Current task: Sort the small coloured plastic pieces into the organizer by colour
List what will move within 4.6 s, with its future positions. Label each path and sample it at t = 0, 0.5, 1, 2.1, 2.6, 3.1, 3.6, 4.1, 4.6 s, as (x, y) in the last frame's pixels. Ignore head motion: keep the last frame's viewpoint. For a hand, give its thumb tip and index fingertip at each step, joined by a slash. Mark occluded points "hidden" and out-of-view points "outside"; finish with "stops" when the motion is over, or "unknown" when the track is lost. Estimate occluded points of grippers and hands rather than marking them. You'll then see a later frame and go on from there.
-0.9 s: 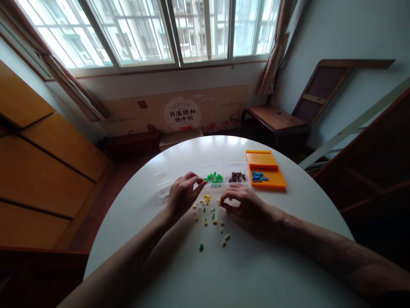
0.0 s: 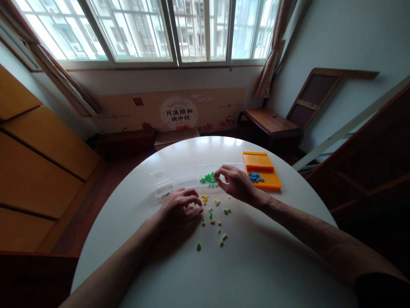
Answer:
small green plastic piece: (225, 212) (225, 212) (228, 212) (214, 178) hidden hidden hidden hidden hidden
left hand: (202, 208)/(201, 207) (200, 206)/(199, 207) (202, 178)/(201, 180) (201, 204)/(200, 204) (201, 198)/(201, 200) (203, 179)/(204, 180) (202, 202)/(203, 204) (201, 206)/(202, 207) (208, 217)/(208, 215)
right hand: (217, 180)/(216, 180) (224, 187)/(222, 187) (233, 214)/(232, 212) (217, 181)/(215, 181) (227, 214)/(227, 212) (226, 212)/(230, 212) (226, 206)/(228, 209) (215, 176)/(212, 176) (216, 211)/(212, 212)

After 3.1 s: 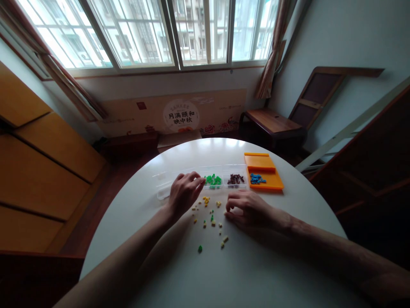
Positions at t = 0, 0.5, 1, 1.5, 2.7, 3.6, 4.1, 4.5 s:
left hand: (204, 181)/(205, 182) (202, 204)/(204, 206) (202, 207)/(203, 208) (209, 218)/(209, 216) (213, 217)/(211, 217) (210, 215)/(211, 215) (206, 207)/(205, 208) (205, 206)/(205, 207)
right hand: (227, 213)/(231, 214) (227, 208)/(229, 210) (215, 177)/(213, 178) (217, 213)/(212, 213) stops

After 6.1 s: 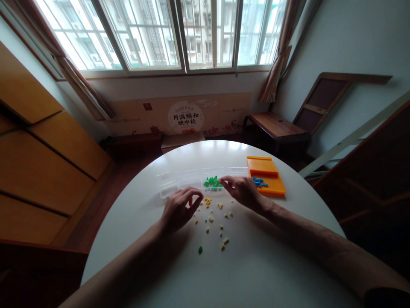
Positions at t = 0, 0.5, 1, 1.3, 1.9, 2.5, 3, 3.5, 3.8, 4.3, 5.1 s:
large green leaf-shaped plastic piece: (200, 250) (200, 250) (200, 250) (203, 248) (209, 239) (209, 228) (205, 183) hidden hidden hidden hidden
tiny green plastic piece: (202, 197) (209, 179) hidden hidden hidden hidden hidden hidden hidden hidden hidden
left hand: (200, 198)/(201, 199) (208, 179)/(208, 177) (205, 225)/(201, 221) (202, 249)/(199, 239) (206, 238)/(208, 242) (208, 230)/(211, 231) (204, 185)/(205, 185) (208, 196)/(209, 196) (207, 204)/(208, 201) (207, 205)/(208, 203) (213, 210)/(214, 207)
right hand: (222, 182)/(221, 182) (225, 190)/(224, 190) (223, 203)/(220, 204) (216, 223)/(208, 221) (216, 218)/(215, 219) (223, 186)/(221, 188) (227, 188)/(224, 186) (226, 195)/(224, 195) (222, 207)/(220, 206) stops

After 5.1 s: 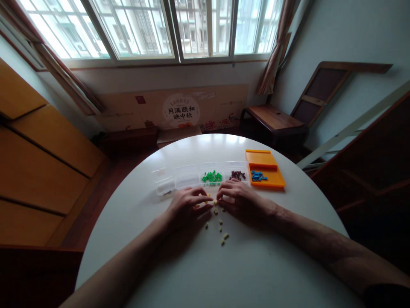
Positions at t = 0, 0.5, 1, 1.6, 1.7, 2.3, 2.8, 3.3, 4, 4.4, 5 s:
small cream plastic piece: (215, 201) (212, 200) (190, 184) hidden hidden hidden hidden hidden hidden hidden hidden
small cream plastic piece: hidden hidden (216, 204) (214, 204) (214, 204) (188, 182) (187, 182) (186, 181) hidden hidden hidden
small cream plastic piece: hidden hidden hidden hidden hidden hidden (218, 201) (214, 201) (195, 187) (189, 182) hidden
left hand: (211, 206)/(213, 203) (209, 200)/(210, 201) (189, 183)/(188, 185) (211, 204)/(211, 203) (212, 205)/(213, 205) (187, 182)/(186, 184) (193, 186)/(192, 188) (212, 203)/(213, 202) (194, 187)/(194, 189) (187, 181)/(186, 182) (213, 206)/(214, 206)
right hand: (218, 202)/(219, 202) (217, 203)/(219, 202) (219, 202)/(219, 203) (215, 205)/(215, 204) (216, 205)/(215, 204) (219, 204)/(217, 203) (220, 200)/(219, 201) (217, 202)/(215, 201) (217, 214)/(217, 206) (219, 212)/(217, 213) (217, 207)/(216, 206)

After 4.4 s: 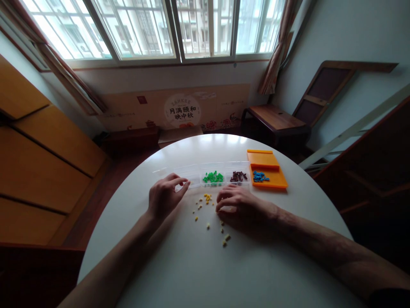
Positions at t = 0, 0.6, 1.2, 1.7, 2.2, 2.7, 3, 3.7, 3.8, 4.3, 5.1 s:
small cream plastic piece: (217, 211) (215, 206) (186, 180) hidden hidden hidden hidden hidden hidden hidden hidden
small cream plastic piece: hidden hidden (220, 209) (215, 202) (214, 201) (192, 184) (185, 182) hidden hidden hidden hidden
small cream plastic piece: hidden hidden hidden hidden hidden (231, 210) (228, 207) (220, 205) (219, 205) (219, 208) (188, 182)
left hand: (188, 181)/(187, 183) (214, 207)/(215, 207) (185, 180)/(184, 182) (210, 203)/(208, 200) (212, 202)/(212, 203) (192, 183)/(190, 186) (183, 180)/(181, 183) (210, 203)/(209, 202) (213, 206)/(213, 203) (218, 210)/(219, 212) (186, 182)/(187, 182)
right hand: (220, 213)/(219, 214) (218, 208)/(217, 207) (223, 209)/(221, 211) (218, 203)/(217, 203) (218, 203)/(214, 203) (232, 203)/(228, 203) (231, 211)/(231, 211) (223, 205)/(221, 204) (221, 206)/(220, 203) (219, 212)/(221, 207) (232, 192)/(232, 197)

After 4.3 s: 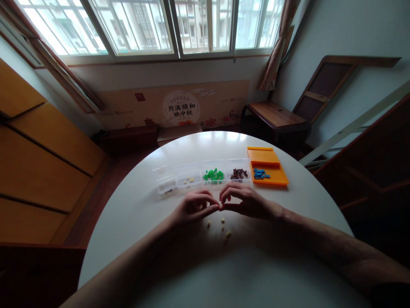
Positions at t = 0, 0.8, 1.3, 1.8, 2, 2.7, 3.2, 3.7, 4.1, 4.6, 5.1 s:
small cream plastic piece: (220, 206) (189, 180) hidden hidden hidden hidden hidden hidden hidden hidden hidden
tiny pale plastic piece: hidden (230, 190) (220, 198) (220, 204) (219, 204) (187, 181) hidden hidden hidden hidden hidden
small cream plastic cylinder: (223, 221) (223, 221) (223, 221) (223, 221) (223, 221) (222, 220) (219, 203) (218, 206) (218, 206) (210, 198) (186, 179)
left hand: (219, 208)/(221, 210) (187, 180)/(188, 180) (211, 201)/(211, 198) (216, 207)/(219, 205) (216, 208)/(218, 207) (185, 180)/(184, 182) (211, 201)/(209, 198) (216, 207)/(218, 205) (216, 207)/(217, 205) (208, 198)/(208, 199) (185, 178)/(184, 180)
right hand: (221, 210)/(222, 205) (233, 190)/(233, 195) (223, 200)/(222, 199) (221, 206)/(222, 202) (220, 207)/(221, 203) (227, 220)/(223, 224) (220, 206)/(219, 204) (219, 210)/(222, 203) (220, 210)/(222, 203) (224, 219)/(223, 210) (232, 232)/(229, 234)

